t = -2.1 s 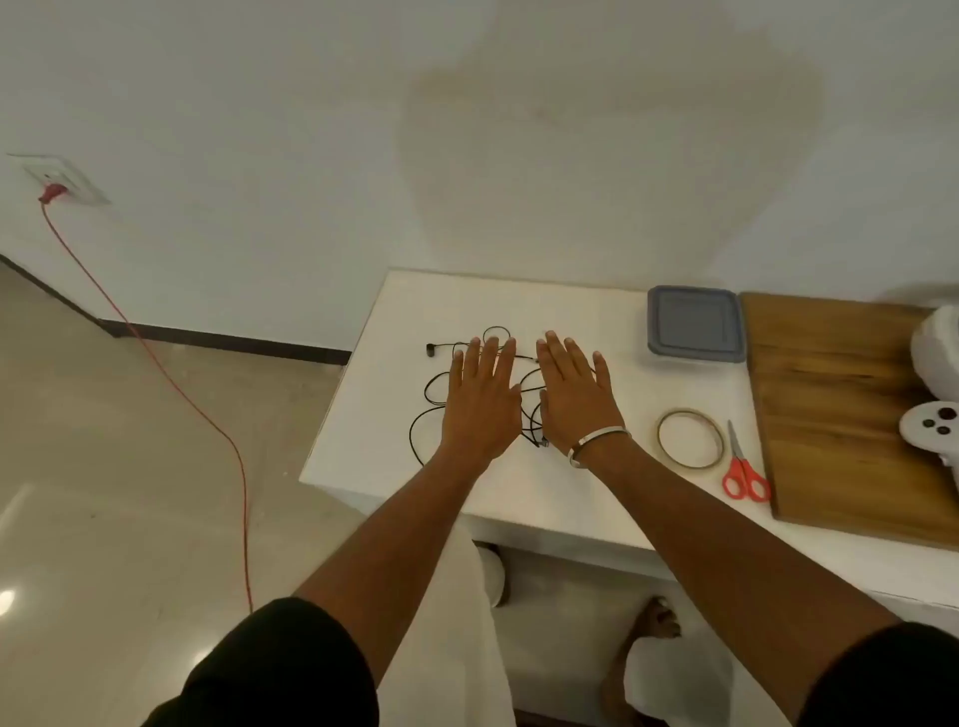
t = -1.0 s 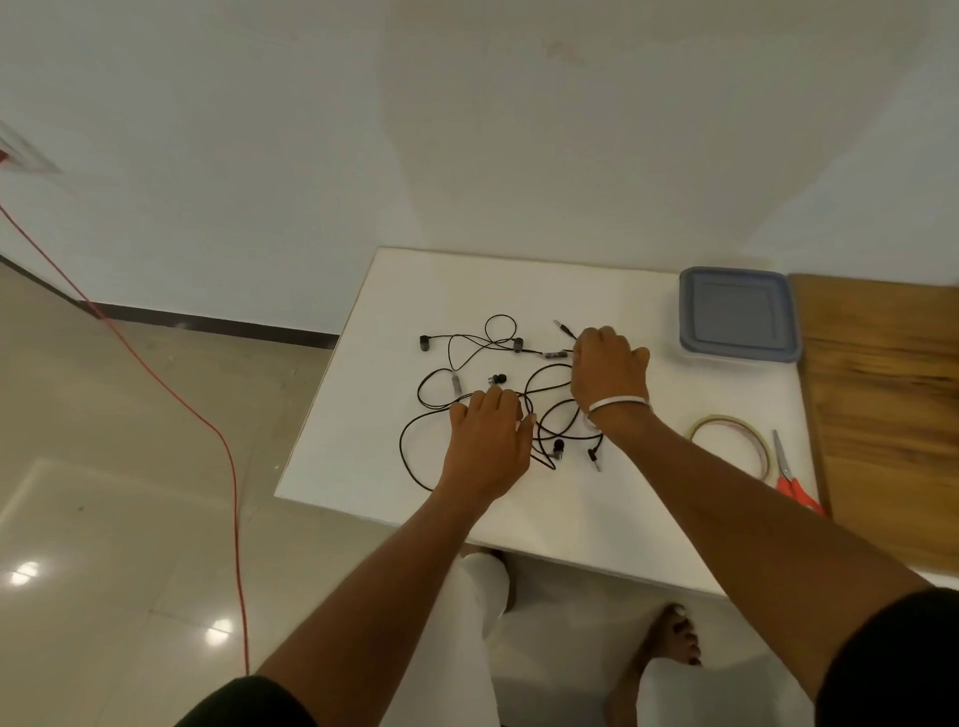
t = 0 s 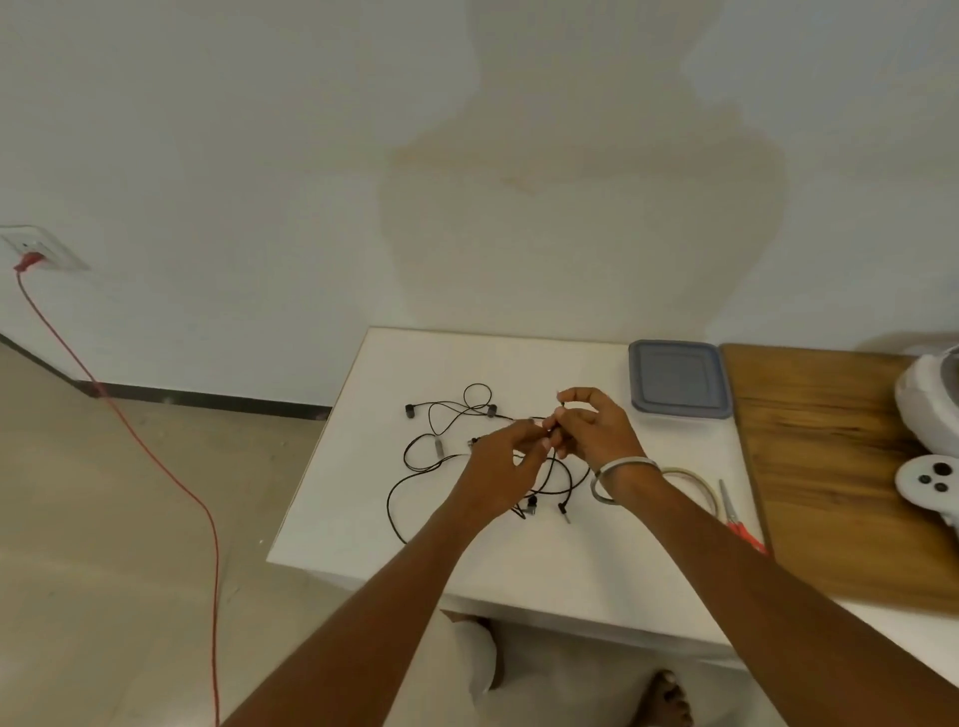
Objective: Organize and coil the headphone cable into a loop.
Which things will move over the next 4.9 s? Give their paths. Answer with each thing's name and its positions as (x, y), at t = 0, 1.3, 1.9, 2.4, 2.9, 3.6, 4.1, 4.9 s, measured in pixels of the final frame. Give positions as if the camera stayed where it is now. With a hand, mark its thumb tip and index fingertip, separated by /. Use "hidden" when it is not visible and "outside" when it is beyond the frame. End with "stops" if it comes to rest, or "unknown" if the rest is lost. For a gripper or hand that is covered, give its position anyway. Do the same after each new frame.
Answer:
black wired earphones with straight plug: (532, 420) (561, 438) (561, 396) (571, 436) (579, 409) (579, 439) (596, 389) (578, 386)
left hand: (546, 440)/(551, 430) (560, 382)/(564, 395) (534, 385)/(530, 409) (563, 404)/(557, 421) (536, 409)/(527, 435) (562, 402)/(554, 423) (518, 390)/(511, 415) (558, 382)/(547, 403)
right hand: (564, 413)/(556, 403) (567, 407)/(565, 382) (636, 362)/(620, 374) (559, 424)/(552, 407) (645, 372)/(626, 386) (561, 414)/(550, 402) (678, 360)/(659, 370) (600, 367)/(583, 381)

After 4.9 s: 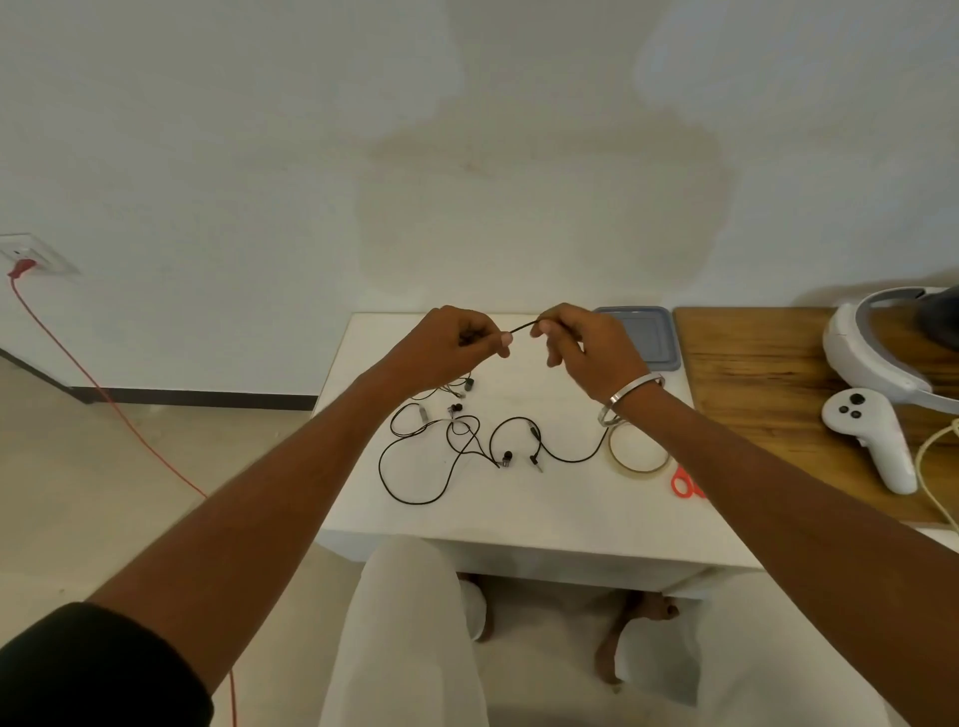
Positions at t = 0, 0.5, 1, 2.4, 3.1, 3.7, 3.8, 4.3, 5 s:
black wired earphones with straight plug: (521, 328) (535, 316) (524, 329) (554, 336) (558, 408) (573, 344) (574, 353) (552, 443) (554, 422)
left hand: (514, 335)/(506, 355) (495, 323)/(492, 342) (512, 325)/(504, 342) (488, 352)/(484, 371) (509, 354)/(504, 377) (470, 361)/(465, 385) (471, 361)/(468, 384) (509, 365)/(504, 385) (490, 377)/(497, 399)
right hand: (549, 321)/(536, 335) (580, 339)/(568, 337) (529, 328)/(517, 336) (598, 329)/(588, 342) (537, 344)/(530, 355) (614, 351)/(601, 361) (609, 365)/(600, 365) (527, 378)/(508, 366) (549, 353)/(539, 360)

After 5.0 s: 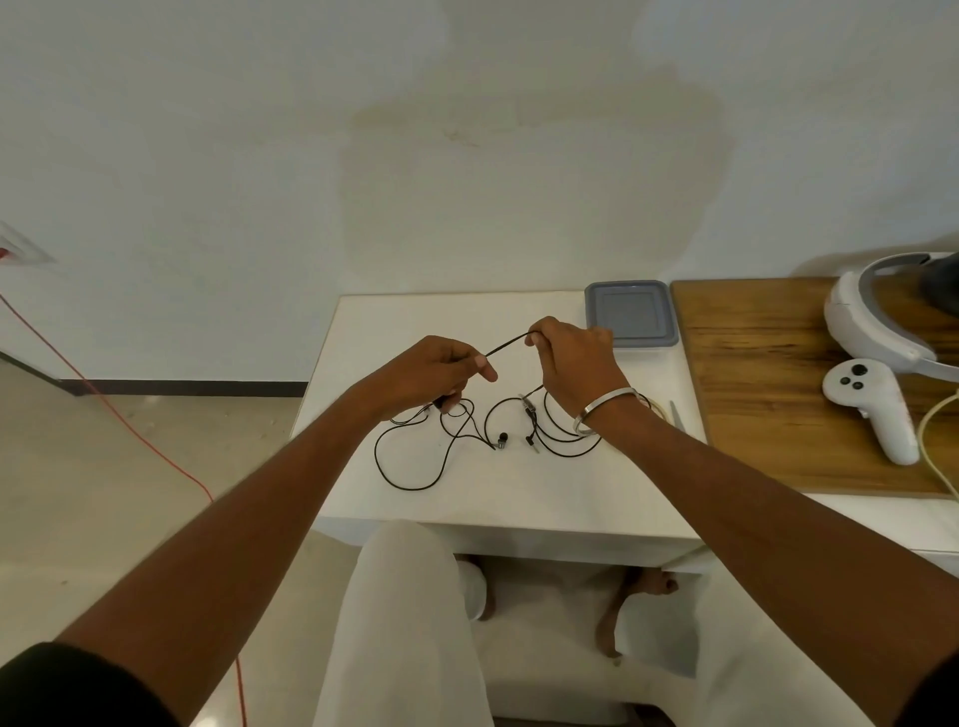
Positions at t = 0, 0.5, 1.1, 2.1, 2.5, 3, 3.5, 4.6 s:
black wired earphones with straight plug: (548, 402) (549, 394) (545, 411) (568, 382) (572, 381) (566, 381) (530, 396) (485, 374)
left hand: (481, 357)/(489, 381) (491, 387)/(494, 416) (490, 336)/(516, 353) (481, 383)/(490, 389) (485, 405)/(494, 419) (490, 419)/(495, 431) (491, 407)/(505, 426) (475, 331)/(506, 334)
right hand: (542, 331)/(532, 338) (562, 321)/(552, 332) (542, 357)/(530, 367) (496, 409)/(495, 415) (500, 401)/(496, 409) (495, 401)/(495, 410) (499, 389)/(510, 395) (487, 408)/(479, 423)

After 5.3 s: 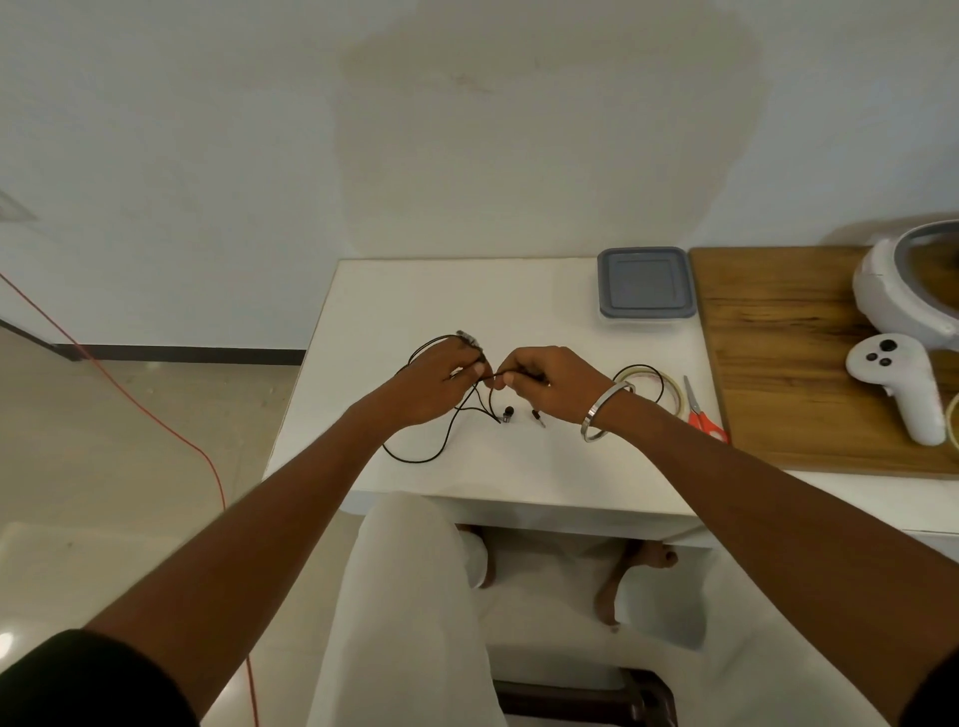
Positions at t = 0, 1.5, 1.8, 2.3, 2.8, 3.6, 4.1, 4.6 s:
black wired earphones with straight plug: (489, 370) (481, 343) (488, 344) (495, 375) (497, 385) (491, 347) (489, 386) (487, 425)
left hand: (478, 365)/(486, 385) (465, 303)/(497, 291) (494, 340)/(518, 344) (502, 385)/(506, 406) (501, 338)/(511, 369) (503, 353)/(517, 367) (486, 383)/(488, 418) (494, 374)/(474, 406)
right hand: (508, 374)/(498, 382) (503, 383)/(494, 398) (505, 393)/(501, 410) (515, 381)/(512, 390) (538, 370)/(521, 377) (505, 393)/(497, 401) (513, 385)/(506, 395) (514, 380)/(499, 377)

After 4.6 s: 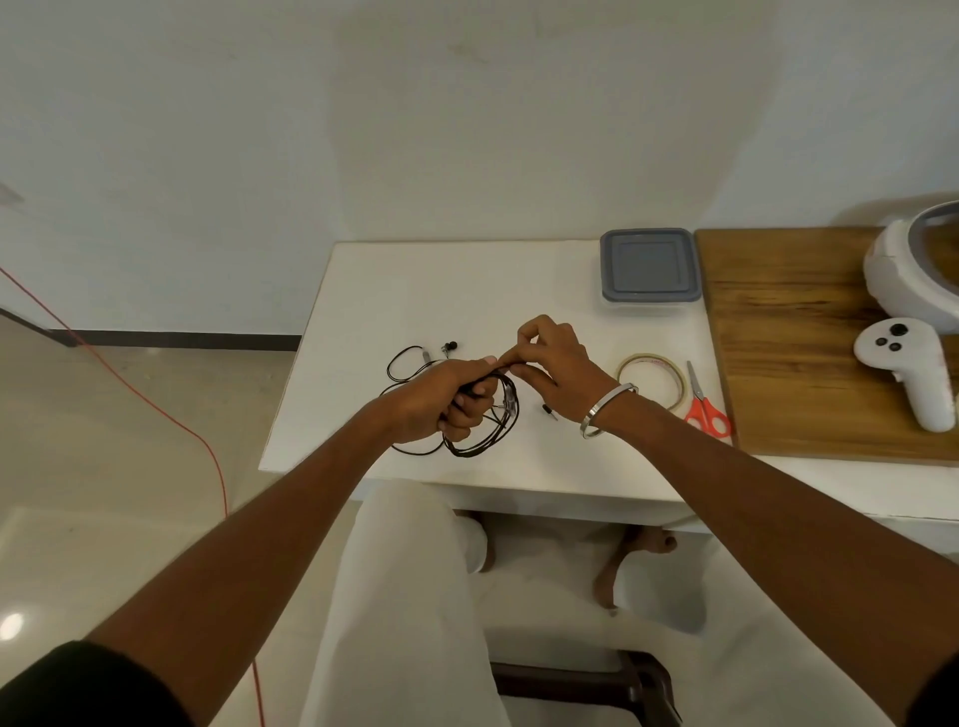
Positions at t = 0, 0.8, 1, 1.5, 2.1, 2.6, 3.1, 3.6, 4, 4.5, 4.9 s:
black wired earphones with straight plug: (485, 412) (484, 389) (491, 384) (514, 358) (538, 307) (539, 305) (537, 304) (533, 318) stops
left hand: (493, 360)/(473, 392) (475, 341)/(467, 368) (478, 340)/(475, 366) (494, 328)/(498, 348) (518, 287)/(514, 315) (519, 290)/(509, 298) (527, 299)/(516, 300) (517, 305)/(513, 291) (489, 344)/(492, 321) (439, 384)/(450, 375) (459, 383)/(471, 379)
right hand: (514, 365)/(499, 363) (511, 371)/(493, 371) (506, 365)/(496, 371) (530, 334)/(522, 327) (547, 297)/(544, 299) (548, 302)/(550, 296) (539, 309)/(547, 293) (537, 318)/(538, 290) (538, 358)/(530, 338) (522, 405)/(520, 377) (545, 401)/(549, 381)

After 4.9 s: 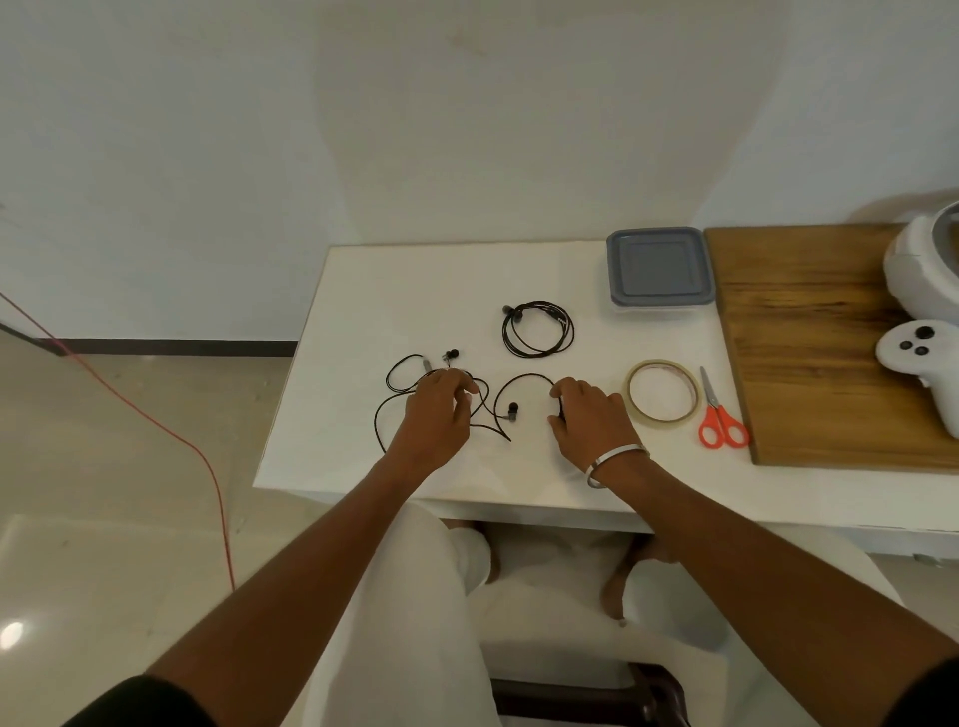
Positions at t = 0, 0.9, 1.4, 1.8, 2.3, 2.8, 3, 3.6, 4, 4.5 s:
black wired earphones with angled plug: (479, 408) (440, 385) (447, 386) (480, 426) (484, 415) (483, 414) (482, 420) (467, 419) (478, 385) (484, 402)
left hand: (461, 394)/(474, 389) (520, 372)/(529, 380) (530, 378)/(547, 363) (494, 367)/(514, 323) (482, 355)/(496, 358) (500, 367)/(525, 358) (513, 370)/(508, 312) (512, 349)/(513, 375) (495, 350)/(492, 373) (516, 355)/(511, 375)
right hand: (552, 411)/(556, 390) (560, 380)/(553, 362) (540, 355)/(529, 367) (540, 357)/(523, 361) (535, 360)/(528, 371) (516, 371)/(517, 365) (520, 370)/(529, 343) (530, 363)/(512, 365) (595, 348)/(580, 352) (532, 368)/(509, 351)

